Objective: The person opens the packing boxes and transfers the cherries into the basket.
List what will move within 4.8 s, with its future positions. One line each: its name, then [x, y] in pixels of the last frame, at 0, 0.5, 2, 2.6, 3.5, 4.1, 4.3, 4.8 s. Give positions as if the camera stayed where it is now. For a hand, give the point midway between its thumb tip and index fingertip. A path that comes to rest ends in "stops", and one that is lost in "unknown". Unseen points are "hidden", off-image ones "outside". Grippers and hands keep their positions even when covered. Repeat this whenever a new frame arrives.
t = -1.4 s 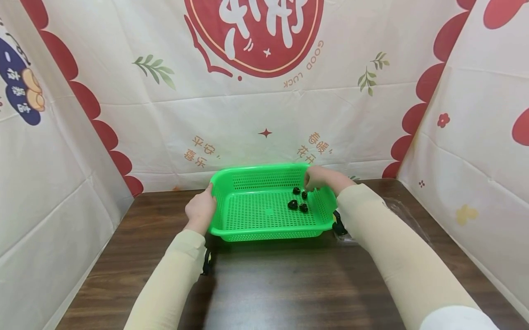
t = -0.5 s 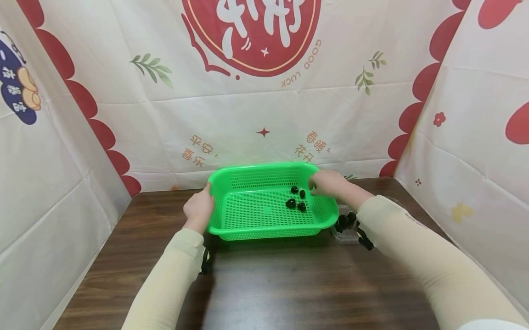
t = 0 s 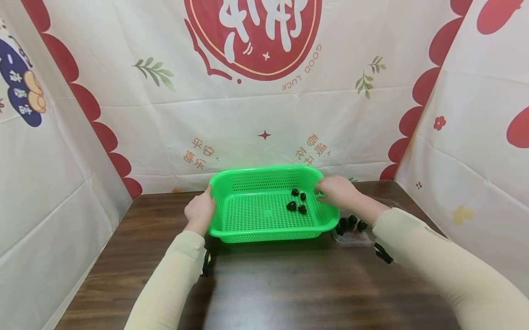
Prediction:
right hand: [326, 199] [331, 202] [352, 214] [349, 217] [344, 215] [348, 217] stops

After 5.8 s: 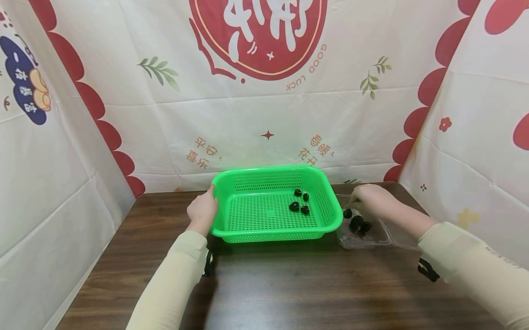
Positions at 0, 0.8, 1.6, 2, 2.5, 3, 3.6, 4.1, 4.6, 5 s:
pair of dark cherries: [352, 216] [352, 203] [335, 194] [319, 191] [305, 190] [298, 187] [290, 191] [290, 188] [287, 190] [284, 191]
right hand: [359, 210] [363, 192] [345, 181] [328, 183] [316, 183] [310, 182] [301, 183] [300, 182] stops

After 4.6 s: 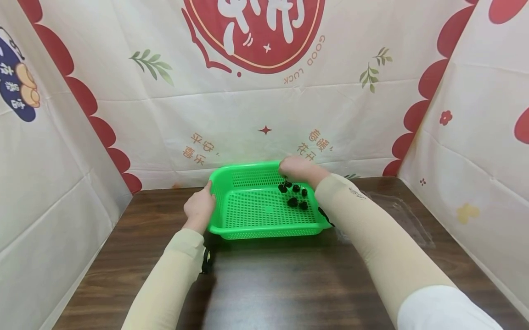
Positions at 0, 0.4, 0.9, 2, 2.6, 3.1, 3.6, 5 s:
right hand: [298, 176] [297, 175] [292, 177] [289, 179] [293, 176] [293, 180] [300, 179] [331, 191]

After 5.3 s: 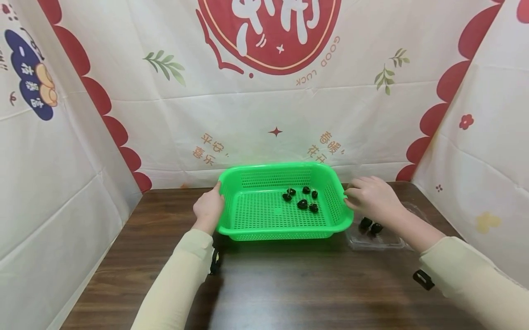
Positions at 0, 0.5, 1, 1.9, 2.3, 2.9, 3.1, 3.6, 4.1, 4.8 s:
pair of dark cherries: [371, 225] [371, 225] [371, 225] [371, 225] [371, 225] [366, 230] [363, 232] stops
right hand: [354, 197] [366, 203] [381, 212] [385, 219] [381, 219] [378, 225] [375, 227] [372, 231] [372, 227] [369, 221]

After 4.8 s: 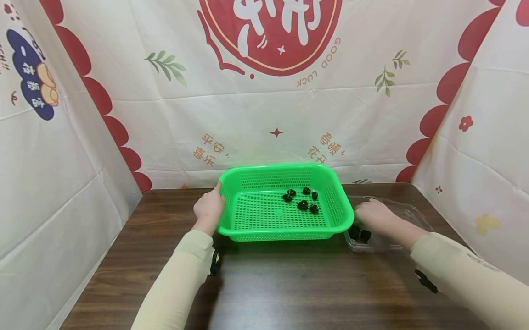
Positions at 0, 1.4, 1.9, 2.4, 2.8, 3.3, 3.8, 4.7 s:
pair of dark cherries: [360, 234] hidden [361, 236] [363, 237] [366, 240] [368, 232] [370, 217] [361, 203]

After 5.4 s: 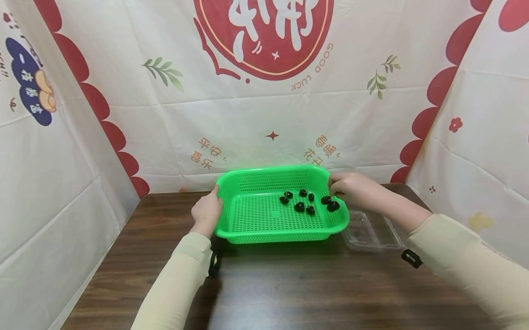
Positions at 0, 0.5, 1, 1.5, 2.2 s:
pair of dark cherries: [330, 204] [312, 207] [305, 207] [297, 205] hidden
right hand: [340, 196] [323, 198] [312, 194] [305, 191] unknown

